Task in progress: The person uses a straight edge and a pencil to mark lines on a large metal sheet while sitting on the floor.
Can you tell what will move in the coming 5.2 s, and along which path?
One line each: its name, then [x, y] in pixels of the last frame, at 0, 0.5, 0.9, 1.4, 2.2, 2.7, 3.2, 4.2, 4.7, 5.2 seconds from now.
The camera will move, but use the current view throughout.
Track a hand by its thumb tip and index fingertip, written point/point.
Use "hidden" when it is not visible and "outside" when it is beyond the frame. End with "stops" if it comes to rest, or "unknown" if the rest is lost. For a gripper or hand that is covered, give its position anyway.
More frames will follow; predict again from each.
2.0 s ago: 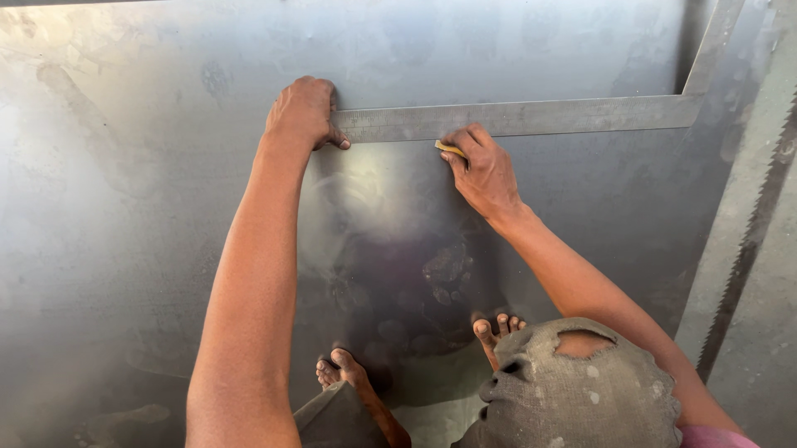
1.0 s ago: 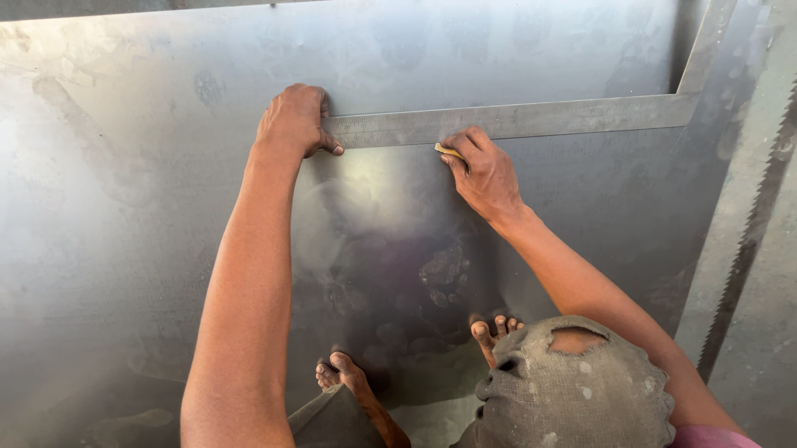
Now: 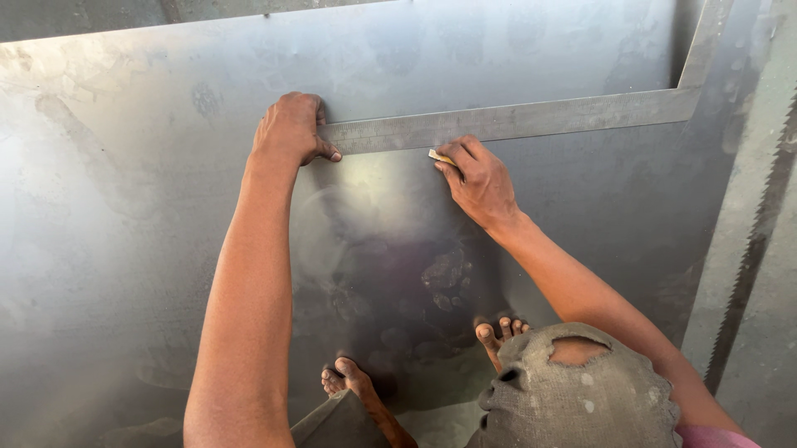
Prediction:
small yellow marking pencil: [442, 157] [433, 151] [440, 196] [446, 163] [446, 154] [448, 153] [449, 154] [440, 149] [441, 151] [448, 155]
right hand: [436, 162]/[440, 153] [435, 154]/[436, 151] [440, 197]/[436, 197] [443, 169]/[446, 159] [443, 160]/[443, 150] [443, 159]/[443, 150] [443, 159]/[443, 150] [447, 151]/[448, 154] [444, 156]/[448, 156] [444, 159]/[445, 154]

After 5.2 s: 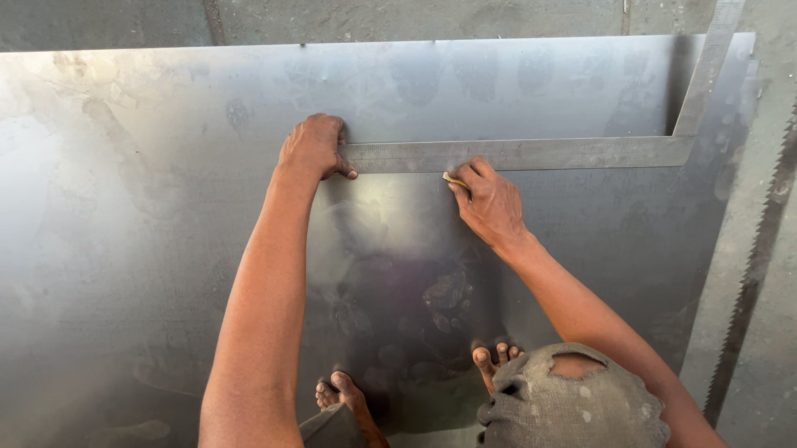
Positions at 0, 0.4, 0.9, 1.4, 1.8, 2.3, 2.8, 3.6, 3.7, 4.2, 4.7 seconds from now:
L-shaped steel square: [522, 153] [522, 154] [518, 155] [494, 151] [469, 153] [468, 154] [463, 159] [475, 150] [476, 149] [478, 150] [524, 150]
small yellow marking pencil: [456, 180] [448, 179] [440, 292] [479, 224] [493, 226] [492, 226] [499, 178] hidden hidden hidden [455, 180]
left hand: [354, 182]/[339, 148] [353, 181]/[338, 147] [353, 177]/[341, 139] [330, 175]/[322, 133] [300, 181]/[287, 143] [301, 183]/[288, 151] [293, 180]/[288, 140] [304, 168]/[286, 129] [303, 169]/[284, 129] [308, 170]/[289, 131] [341, 173]/[329, 135]
right hand: [452, 184]/[453, 180] [444, 185]/[446, 180] [440, 292]/[436, 290] [475, 227]/[475, 222] [487, 230]/[488, 221] [485, 228]/[486, 218] [498, 189]/[500, 176] [585, 171]/[579, 172] [587, 170]/[581, 171] [587, 171]/[582, 171] [454, 184]/[457, 177]

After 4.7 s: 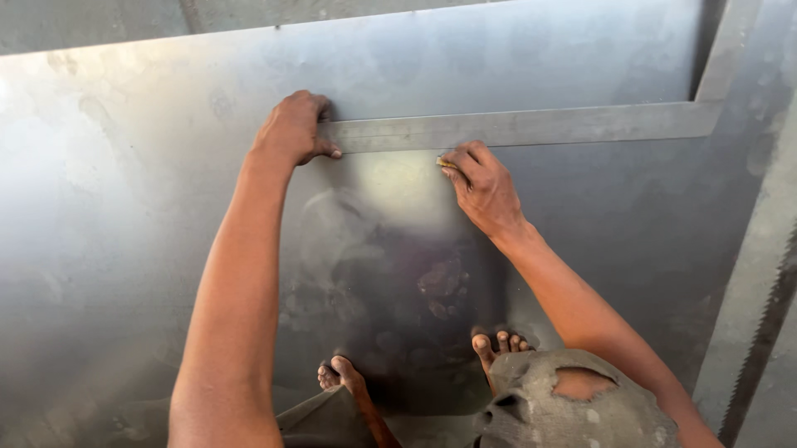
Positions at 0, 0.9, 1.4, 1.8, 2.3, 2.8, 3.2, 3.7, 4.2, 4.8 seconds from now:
small yellow marking pencil: [447, 163] [447, 156] [447, 153] [447, 153] [448, 169] [444, 165] [454, 170] [439, 159] [438, 158] [433, 154]
right hand: [447, 168]/[449, 160] [478, 233]/[470, 239] [448, 159]/[451, 156] [448, 158]/[452, 156] [440, 185]/[438, 177] [438, 173]/[440, 162] [446, 173]/[450, 162] [432, 163]/[436, 154] stops

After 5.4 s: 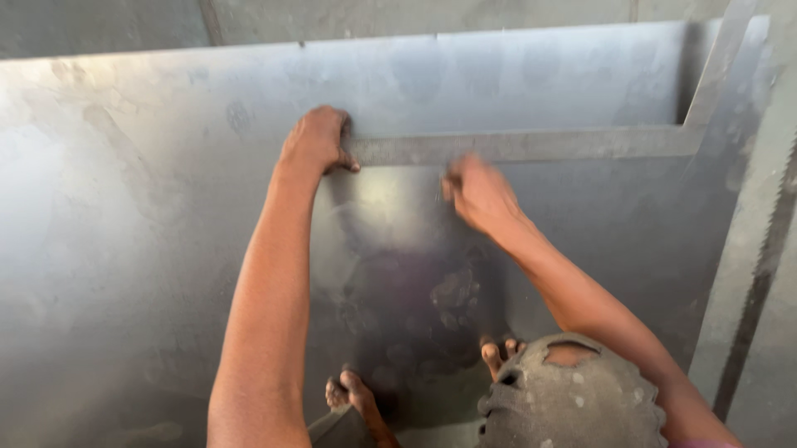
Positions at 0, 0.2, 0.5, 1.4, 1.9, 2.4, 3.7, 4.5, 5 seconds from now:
L-shaped steel square: [526, 146] [524, 146] [525, 146] [522, 145] [525, 146] [524, 145] [419, 137] [279, 156] [279, 158]
small yellow marking pencil: [448, 180] [450, 205] [451, 172] [456, 187] [437, 168] [448, 175] [433, 66] hidden hidden
left hand: [354, 175]/[341, 139] [356, 169]/[343, 130] [355, 175]/[343, 140] [352, 174]/[343, 138] [353, 174]/[345, 137] [353, 173]/[346, 132] [233, 148]/[216, 111] [120, 177]/[106, 139] [116, 182]/[99, 142]
right hand: [456, 214]/[450, 217] [451, 209]/[445, 201] [446, 175]/[447, 168] [449, 189]/[452, 180] [441, 170]/[441, 170] [438, 180]/[443, 173] [440, 66]/[452, 62] [366, 184]/[370, 183] [367, 185]/[369, 185]

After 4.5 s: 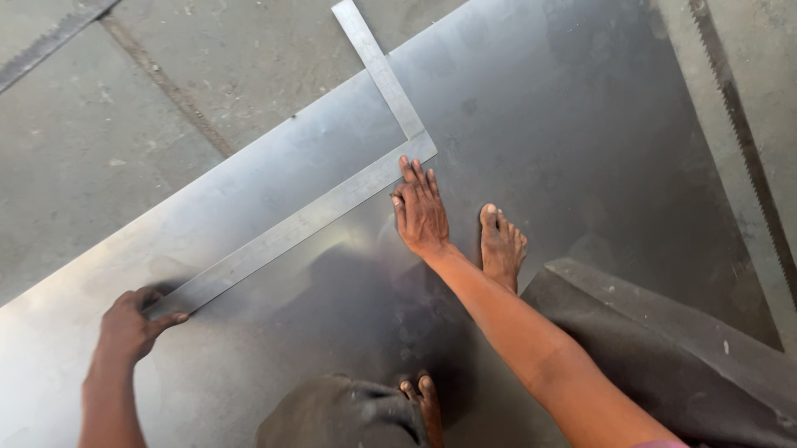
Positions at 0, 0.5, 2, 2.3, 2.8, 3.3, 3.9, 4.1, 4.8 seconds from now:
L-shaped steel square: [311, 219] [311, 220] [334, 206] [331, 208] stops
left hand: [191, 315]/[162, 292] [190, 321]/[157, 298] [218, 304]/[193, 288] [218, 304]/[191, 286] [219, 304]/[193, 285] [222, 302]/[194, 282] [221, 303]/[195, 286] [220, 303]/[194, 286] [214, 307]/[196, 283]
right hand: [396, 195]/[397, 194] [397, 196]/[397, 196] [295, 257]/[294, 253] [323, 287]/[326, 286] [293, 259]/[294, 255] [299, 270]/[299, 263] [283, 270]/[282, 263] stops

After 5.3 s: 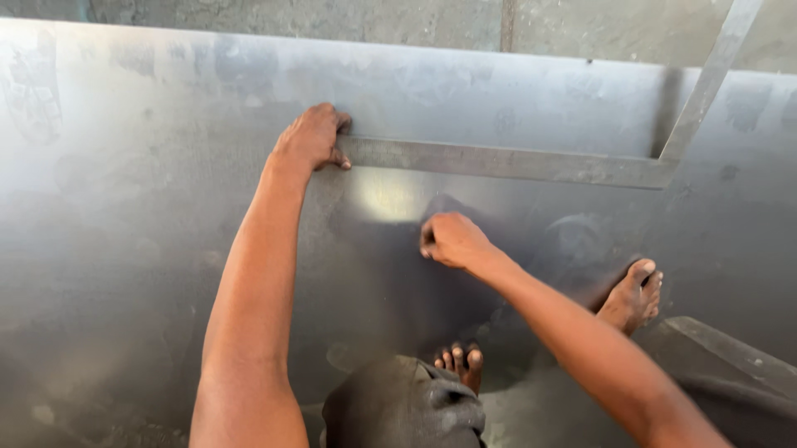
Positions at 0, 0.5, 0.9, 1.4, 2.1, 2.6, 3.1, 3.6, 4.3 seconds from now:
right hand: [421, 239]/[422, 236] [421, 183]/[425, 178] [422, 241]/[420, 235] [426, 177]/[426, 178] [415, 182]/[418, 177] [416, 201]/[419, 195] [421, 204]/[419, 205] [410, 178]/[412, 173] [411, 180]/[413, 176]

